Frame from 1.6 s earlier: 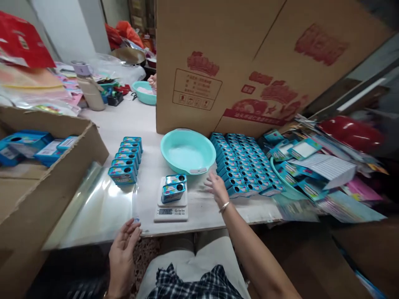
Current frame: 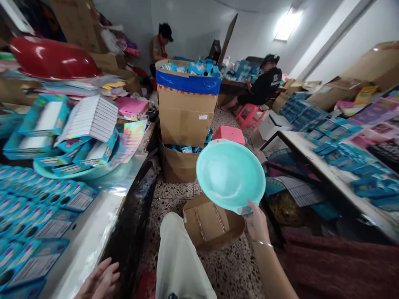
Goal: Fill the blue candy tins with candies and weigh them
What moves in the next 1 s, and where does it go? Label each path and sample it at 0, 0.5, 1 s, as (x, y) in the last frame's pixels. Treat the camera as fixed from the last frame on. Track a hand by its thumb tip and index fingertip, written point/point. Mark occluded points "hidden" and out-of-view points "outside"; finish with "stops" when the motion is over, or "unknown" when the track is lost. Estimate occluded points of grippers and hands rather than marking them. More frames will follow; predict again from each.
teal plastic basin: (230, 176) (243, 165) (255, 154)

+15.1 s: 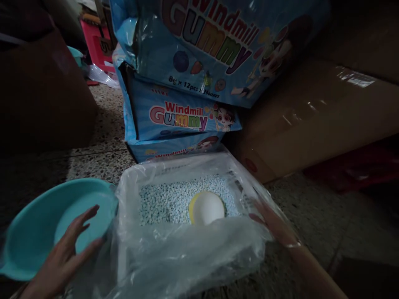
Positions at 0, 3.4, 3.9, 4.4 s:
clear plastic liner bag: (190, 228) (183, 241) stops
small yellow bowl: (207, 209) (181, 188) (198, 211) (206, 213)
right hand: (251, 214)/(248, 198) (182, 207)/(187, 180) (203, 232)/(202, 205) (212, 241)/(209, 217)

